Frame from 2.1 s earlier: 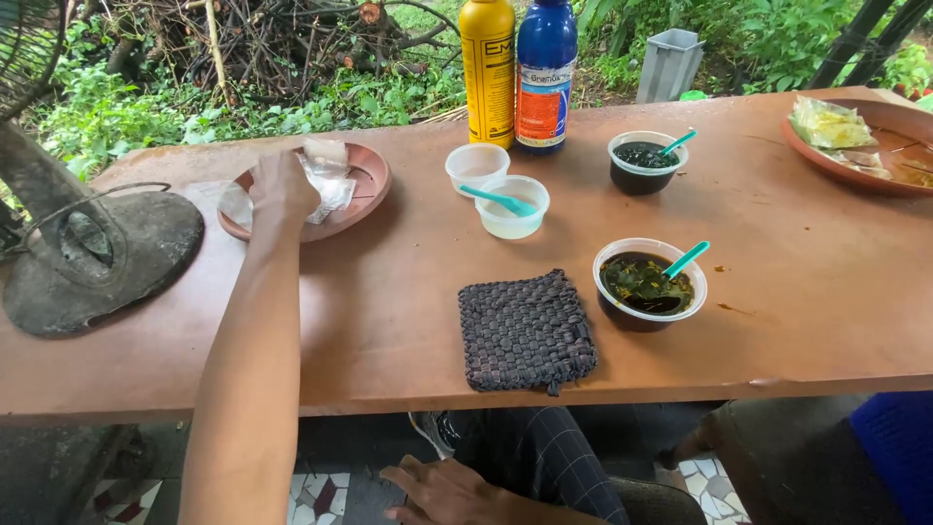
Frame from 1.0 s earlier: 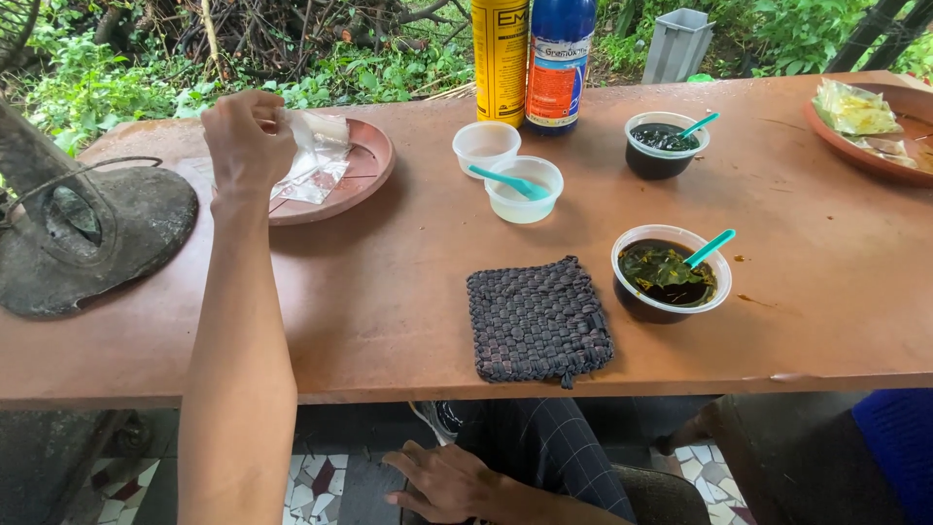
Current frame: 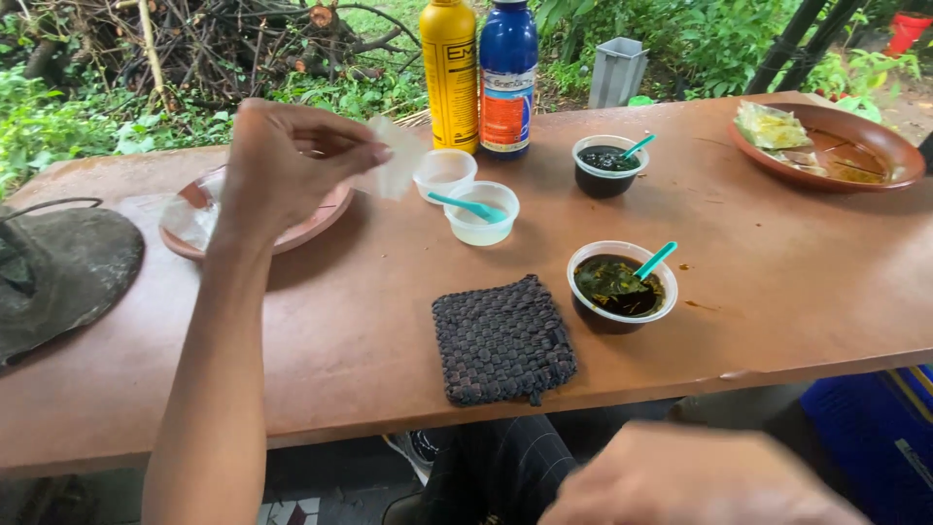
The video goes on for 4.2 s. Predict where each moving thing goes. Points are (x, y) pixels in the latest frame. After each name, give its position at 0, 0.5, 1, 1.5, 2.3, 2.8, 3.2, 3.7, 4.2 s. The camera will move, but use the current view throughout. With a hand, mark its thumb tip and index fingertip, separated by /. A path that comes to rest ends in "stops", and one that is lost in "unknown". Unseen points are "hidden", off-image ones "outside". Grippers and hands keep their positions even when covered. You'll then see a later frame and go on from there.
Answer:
small clear plastic bag: (397, 157) (557, 197) (559, 195) (533, 179) (525, 176) (538, 175) (529, 171) (539, 183) (551, 191)
left hand: (392, 157)/(378, 140) (520, 182)/(531, 159) (570, 212)/(556, 163) (557, 209)/(536, 150) (547, 203)/(522, 113) (544, 193)/(510, 109) (543, 195)/(509, 105) (552, 206)/(520, 120) (543, 208)/(527, 127)

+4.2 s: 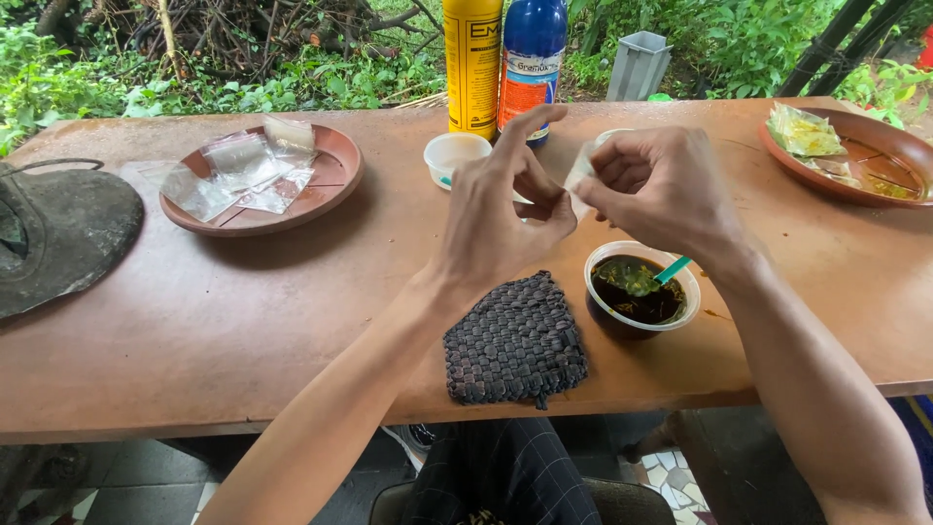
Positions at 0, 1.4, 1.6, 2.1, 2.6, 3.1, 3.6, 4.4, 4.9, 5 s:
small clear plastic bag: (579, 182) (590, 201) (580, 217) (561, 221) (573, 155) (544, 231) (546, 246) (548, 269) (549, 224) (545, 228)
left hand: (569, 199)/(561, 110) (563, 222)/(559, 129) (584, 234)/(587, 174) (574, 203)/(573, 186) (532, 184)/(518, 152) (545, 136)/(590, 173) (560, 182)/(603, 208) (573, 191)/(558, 219) (553, 162)/(596, 217) (554, 167)/(578, 219)
right hand: (578, 184)/(577, 187) (603, 171)/(604, 167) (588, 207)/(591, 180) (580, 198)/(590, 182) (606, 135)/(618, 133) (568, 201)/(569, 190) (558, 236)/(553, 225) (563, 229)/(568, 232) (557, 222)/(561, 221) (554, 235)/(559, 224)

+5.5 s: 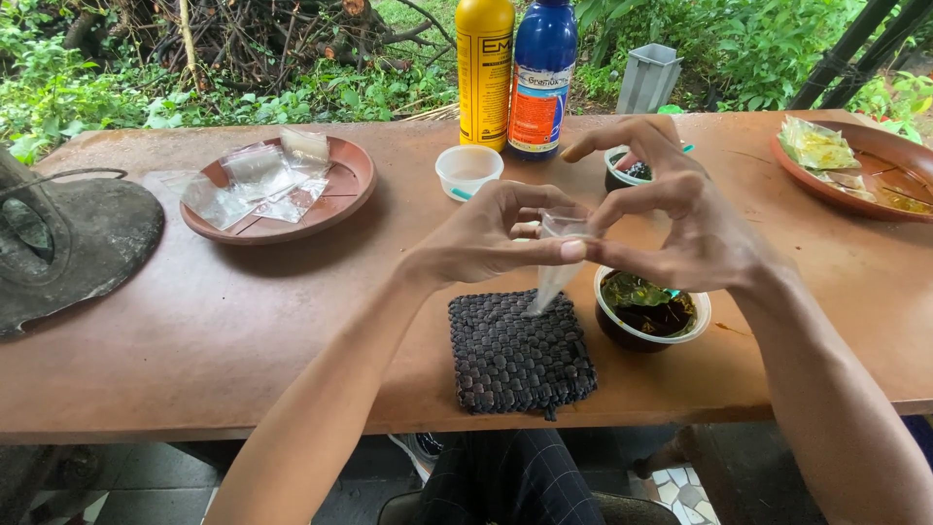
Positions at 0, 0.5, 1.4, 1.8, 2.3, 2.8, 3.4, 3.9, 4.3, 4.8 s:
small clear plastic bag: (558, 267) (569, 254) (534, 159) (545, 163) (544, 159) (557, 184) (577, 252) (595, 193) (584, 191) (543, 249)
left hand: (581, 254)/(595, 231) (577, 215)/(588, 202) (506, 126)/(504, 131) (518, 135)/(510, 140) (510, 127)/(518, 135) (540, 163)/(544, 152) (568, 239)/(558, 233) (574, 253)/(547, 133) (550, 232)/(539, 139) (544, 168)/(617, 237)
right hand: (577, 252)/(582, 247) (585, 220)/(595, 233) (570, 233)/(589, 206) (585, 193)/(587, 200) (567, 210)/(583, 218) (611, 177)/(599, 146) (599, 221)/(599, 235) (614, 153)/(624, 163) (610, 158)/(622, 165) (564, 231)/(568, 226)

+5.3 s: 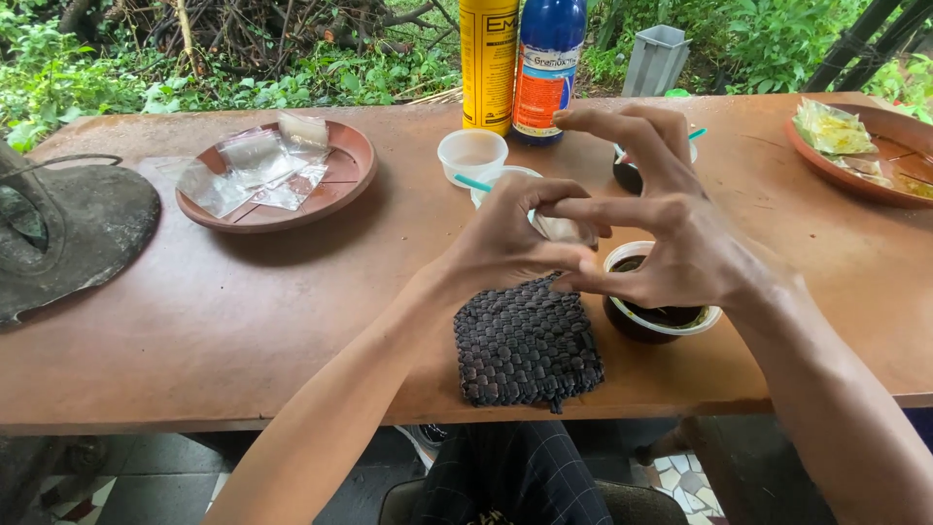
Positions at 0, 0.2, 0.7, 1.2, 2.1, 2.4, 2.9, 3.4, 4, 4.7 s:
small clear plastic bag: (557, 227) (544, 218) (559, 233) (563, 223) (528, 209) (527, 207) (529, 204) (533, 181) (523, 193) (544, 193)
left hand: (602, 265)/(584, 239) (597, 219)/(580, 234) (554, 147)/(607, 212) (575, 167)/(572, 208) (479, 100)/(563, 159) (482, 97)/(550, 154) (469, 98)/(558, 139) (452, 97)/(536, 156) (455, 94)/(510, 159) (493, 118)/(584, 152)
right hand: (555, 284)/(542, 219) (551, 253)/(549, 228) (563, 224)/(568, 220) (560, 242)/(567, 218) (597, 215)/(604, 180) (589, 210)/(606, 93) (580, 235)/(598, 225) (548, 226)/(543, 226) (540, 271)/(575, 232) (553, 237)/(577, 251)

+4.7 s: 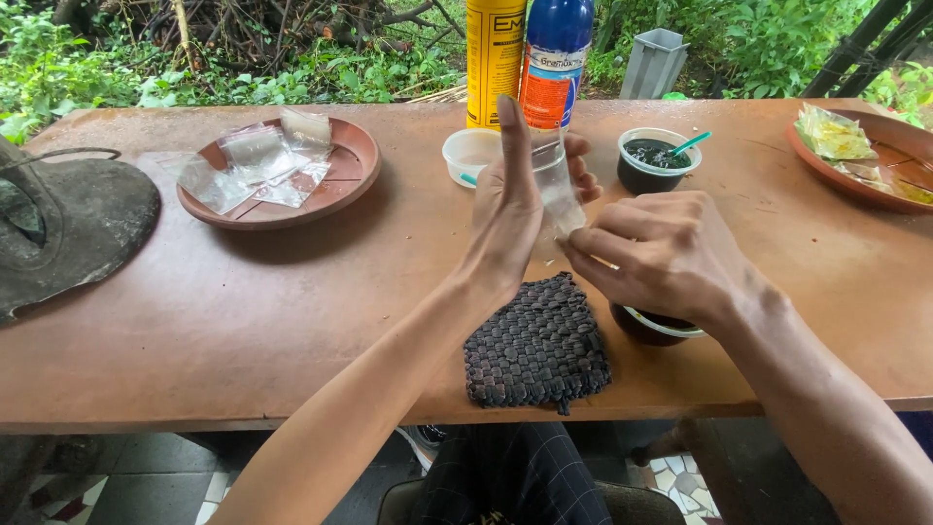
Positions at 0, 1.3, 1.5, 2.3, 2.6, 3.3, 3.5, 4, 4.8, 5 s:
small clear plastic bag: (553, 193) (576, 230) (580, 230) (590, 232) (580, 237) (581, 243) (578, 242) (579, 240) (581, 245) (583, 246)
teal plastic soup spoon: (690, 282) (690, 282) (697, 274) (709, 234) (691, 216) (684, 220) (679, 220) (669, 222) (678, 215) (688, 200)
left hand: (506, 116)/(593, 153) (581, 189)/(589, 231) (562, 173)/(594, 235) (572, 172)/(616, 230) (558, 168)/(622, 228) (573, 166)/(604, 235) (565, 160)/(604, 229) (569, 160)/(605, 230) (570, 165)/(608, 229) (564, 156)/(613, 228)
right hand: (560, 237)/(585, 251) (702, 237)/(700, 242) (694, 256)/(701, 268) (721, 206)/(728, 224) (699, 149)/(693, 179) (677, 155)/(673, 185) (670, 163)/(666, 193) (663, 172)/(658, 199) (667, 169)/(664, 192) (689, 155)/(683, 178)

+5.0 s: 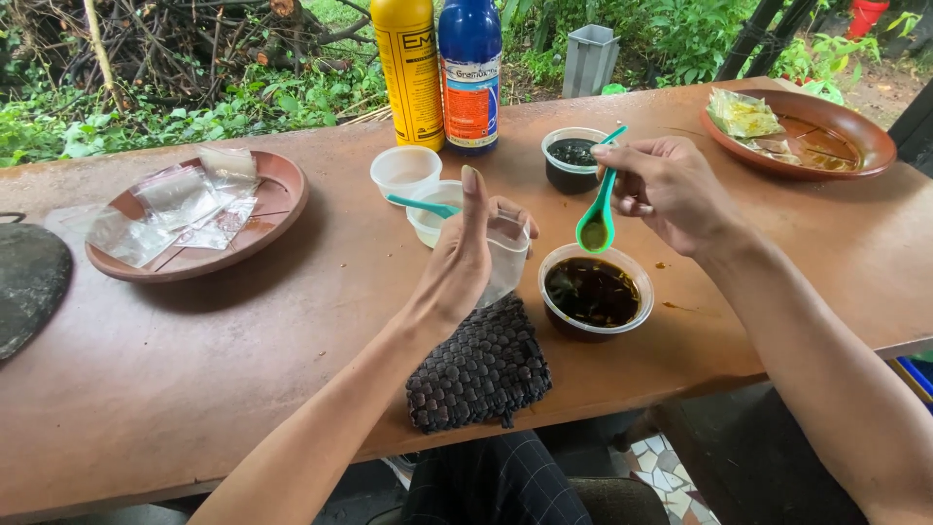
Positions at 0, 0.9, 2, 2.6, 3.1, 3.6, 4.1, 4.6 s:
teal plastic soup spoon: (602, 198) (524, 192) (598, 213) (588, 231) (584, 235) (587, 215) (594, 213) (594, 268)
left hand: (469, 173)/(534, 234) (475, 186)/(540, 240) (472, 176)/(531, 256) (477, 176)/(530, 257) (476, 176)/(529, 256) (476, 177)/(530, 257) (473, 180)/(529, 257) (472, 181)/(536, 260)
right hand: (602, 154)/(600, 176) (543, 126)/(543, 154) (593, 143)/(595, 171) (563, 175)/(570, 202) (560, 186)/(566, 210) (567, 170)/(571, 191) (572, 165)/(576, 186) (555, 176)/(546, 187)

